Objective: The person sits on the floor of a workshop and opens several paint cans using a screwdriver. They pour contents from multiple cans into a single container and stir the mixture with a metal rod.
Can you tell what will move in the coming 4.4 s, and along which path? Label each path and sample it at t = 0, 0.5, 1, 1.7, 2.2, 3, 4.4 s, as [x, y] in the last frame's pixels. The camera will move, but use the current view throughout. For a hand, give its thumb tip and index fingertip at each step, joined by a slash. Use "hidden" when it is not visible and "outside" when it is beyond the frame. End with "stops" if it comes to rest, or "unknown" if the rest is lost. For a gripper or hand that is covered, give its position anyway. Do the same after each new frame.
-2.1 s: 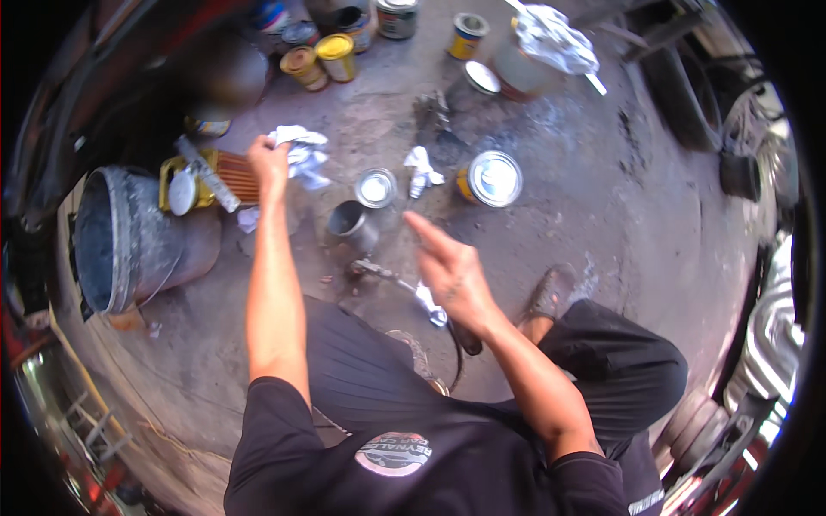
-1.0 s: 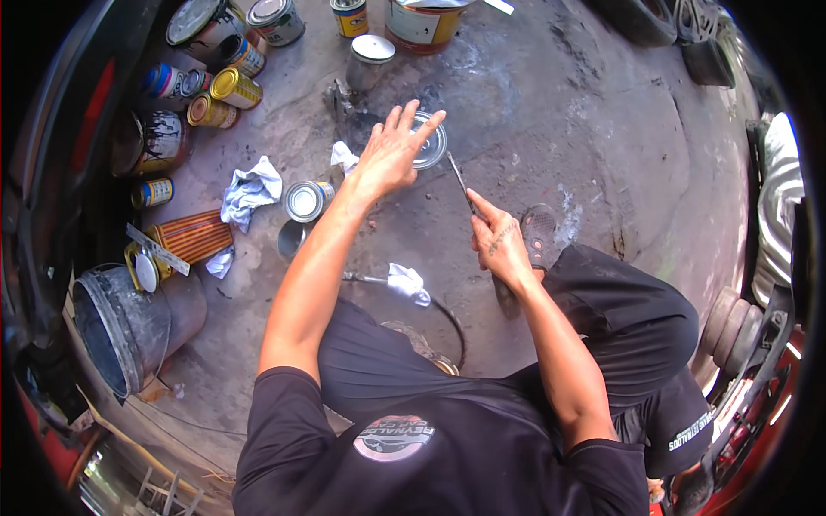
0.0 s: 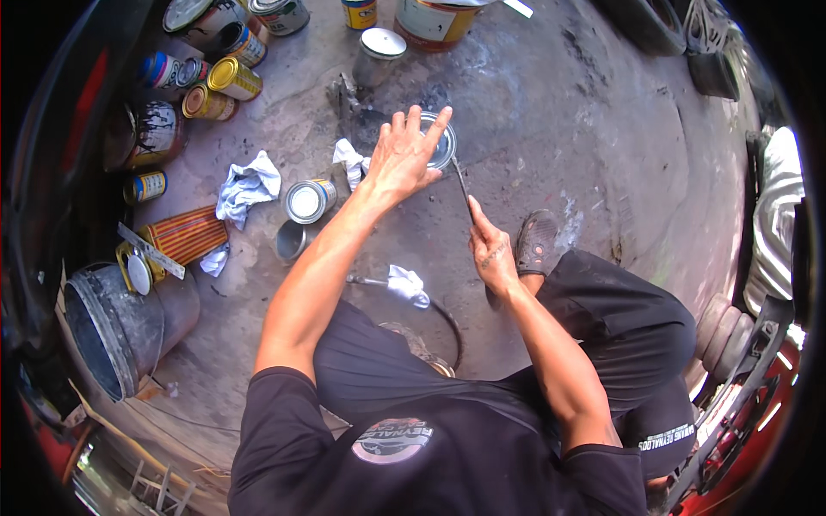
black-handled screwdriver: [474, 222] [467, 222] [471, 215] [476, 214] [465, 213] [472, 202] [475, 200]
medium yellow-labelled paint can: [432, 147] [432, 147] [429, 142] [424, 141] [425, 138] [426, 132] [426, 128]
round metal can lid: [432, 141] [432, 142] [429, 137] [426, 134] [426, 133] [427, 127] [426, 122]
left hand: [430, 168]/[446, 110] [423, 171]/[460, 112] [425, 170]/[448, 110] [430, 165]/[441, 98] [418, 160]/[449, 102] [420, 160]/[439, 91] [411, 152]/[447, 91]
right hand: [475, 230]/[471, 193] [469, 228]/[467, 197] [471, 225]/[467, 189] [476, 220]/[473, 189] [464, 220]/[462, 188] [471, 209]/[467, 180] [473, 201]/[467, 176]

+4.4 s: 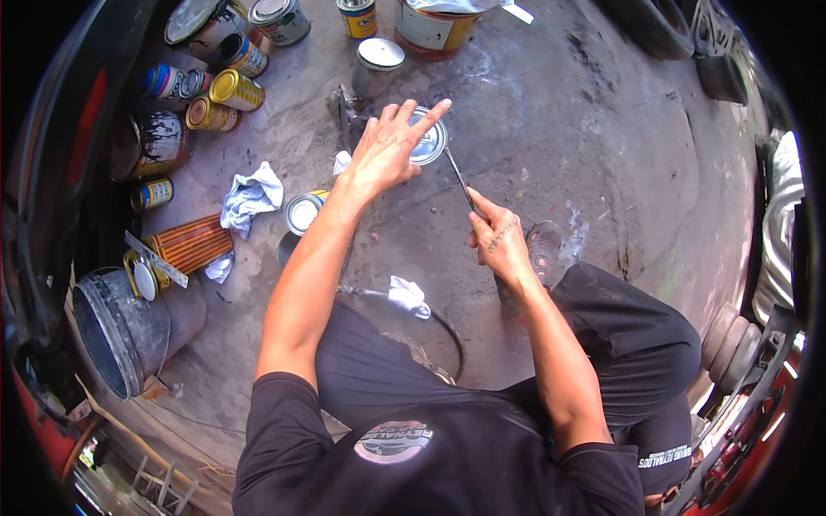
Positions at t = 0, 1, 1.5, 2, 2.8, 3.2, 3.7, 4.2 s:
black-handled screwdriver: [475, 213] [481, 207] [479, 208] [483, 202] [503, 182] [505, 174] [505, 158] [503, 149]
left hand: [411, 164]/[446, 102] [417, 160]/[455, 105] [428, 164]/[441, 94] [423, 159]/[439, 94] [433, 158]/[442, 97] [429, 161]/[444, 103] [440, 158]/[430, 96] [438, 162]/[439, 103]
right hand: [473, 214]/[468, 188] [480, 212]/[477, 188] [480, 211]/[475, 185] [483, 207]/[479, 182] [509, 196]/[493, 168] [508, 184]/[494, 160] [505, 168]/[490, 148] [506, 153]/[488, 137]

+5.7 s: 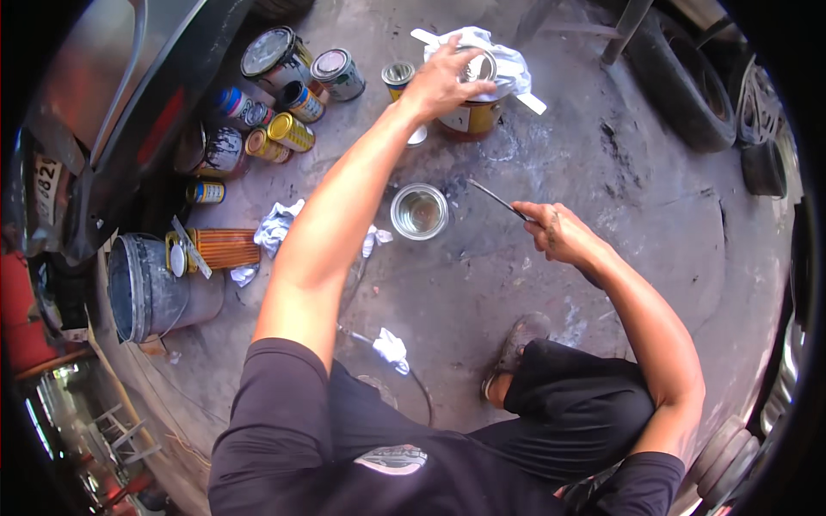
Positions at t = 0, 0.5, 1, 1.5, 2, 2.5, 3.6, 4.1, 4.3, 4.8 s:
black-handled screwdriver: [529, 219] [526, 197] [428, 258] [387, 271] [377, 270] [371, 272] [382, 282] [368, 287] [377, 284] [376, 281]
small yellow and blue can: [326, 254] [326, 254] [329, 240] [333, 227] stops
left hand: [489, 82]/[477, 50] [343, 161]/[335, 141] [329, 258]/[318, 219] [343, 247]/[328, 203] [347, 243]/[333, 203] [351, 241]/[339, 202] [347, 243]/[336, 205] stops
right hand: [534, 229]/[520, 211] [524, 201]/[507, 185] [436, 265]/[411, 237] [384, 270]/[367, 248] [369, 267]/[359, 247] [363, 272]/[358, 252] [391, 292]/[366, 256] [365, 291]/[359, 257] [377, 290]/[362, 255] [370, 285]/[361, 252]

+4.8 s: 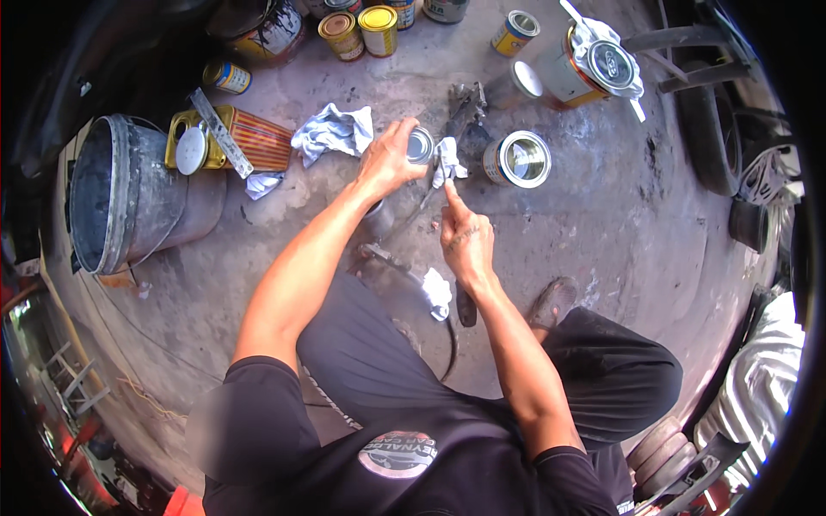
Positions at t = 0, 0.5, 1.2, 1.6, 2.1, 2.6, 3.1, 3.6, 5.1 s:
black-handled screwdriver: [456, 217] [460, 213] [467, 206] [462, 208] [480, 174] [462, 212] [462, 211] [454, 209] [458, 204]
right hand: [447, 219]/[444, 181] [451, 220]/[449, 178] [466, 215]/[450, 176] [450, 210]/[445, 177] [471, 170]/[468, 139] [454, 211]/[449, 176] [462, 218]/[449, 177] [452, 214]/[442, 177] [452, 208]/[443, 172]

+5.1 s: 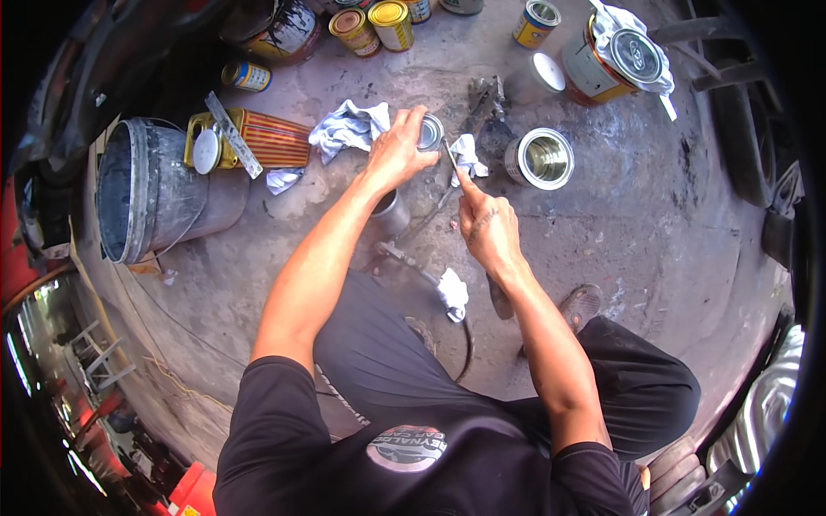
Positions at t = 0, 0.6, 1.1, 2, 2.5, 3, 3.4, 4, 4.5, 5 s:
black-handled screwdriver: [474, 205] [479, 195] [472, 203] [482, 189] [494, 195] [510, 205] [501, 216] [480, 213] [473, 208] [470, 204]
small yellow and blue can: [427, 133] [427, 134] [431, 132] [428, 130] [427, 128] [445, 329] [429, 156] [428, 144] stops
left hand: [434, 156]/[421, 107] [430, 156]/[420, 109] [430, 153]/[424, 100] [431, 154]/[423, 105] [431, 153]/[423, 101] [471, 377]/[471, 239] [423, 187]/[431, 128] [423, 165]/[427, 115] [430, 167]/[431, 117] [429, 172]/[426, 117]
right hand: [468, 209]/[460, 171] [475, 208]/[462, 166] [472, 204]/[462, 164] [479, 192]/[465, 155] [487, 196]/[485, 160] [505, 218]/[507, 185] [495, 215]/[495, 181] [475, 216]/[469, 180] [472, 217]/[465, 176] [471, 217]/[463, 177]

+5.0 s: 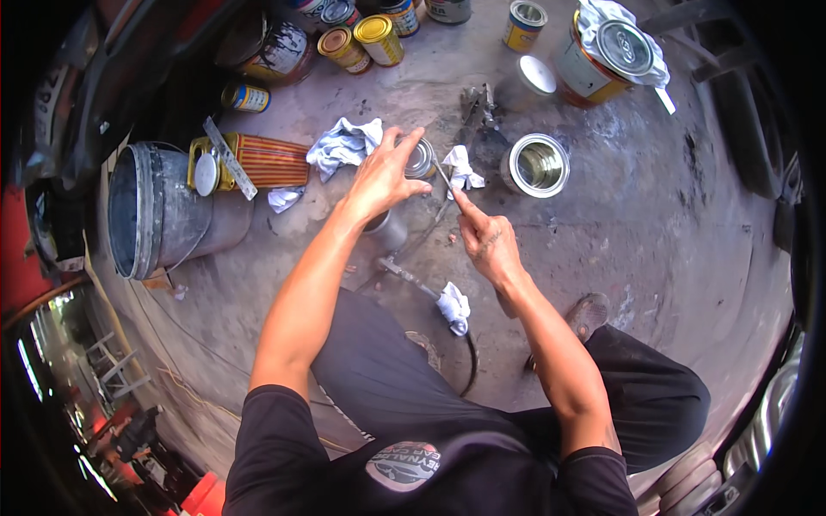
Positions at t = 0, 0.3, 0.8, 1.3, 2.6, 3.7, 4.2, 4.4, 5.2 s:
black-handled screwdriver: [466, 217] [470, 217] [470, 211] [469, 204] [475, 197] [592, 179] [548, 215] stops
grey metal spray gun cup: [386, 230] [386, 230] [386, 230] [386, 230] [386, 230] [386, 230] [386, 230] [382, 222] [504, 271]
metal air blow gun with rag-wrapped hose: [423, 286] [423, 286] [423, 286] [423, 286] [423, 286] [423, 286] [423, 286] [419, 278] [494, 328]
left hand: [422, 186]/[417, 131] [417, 183]/[419, 130] [424, 179]/[418, 129] [412, 180]/[418, 132] [417, 176]/[417, 134] [553, 386]/[570, 349] [377, 240]/[348, 193] [381, 250]/[372, 204] [495, 313]/[494, 221]
right hand: [468, 230]/[457, 189] [466, 222]/[458, 187] [471, 222]/[456, 181] [468, 216]/[452, 178] [475, 206]/[452, 168] [591, 163]/[591, 149] [495, 267]/[491, 252] [419, 287]/[416, 260] [477, 318]/[482, 302]

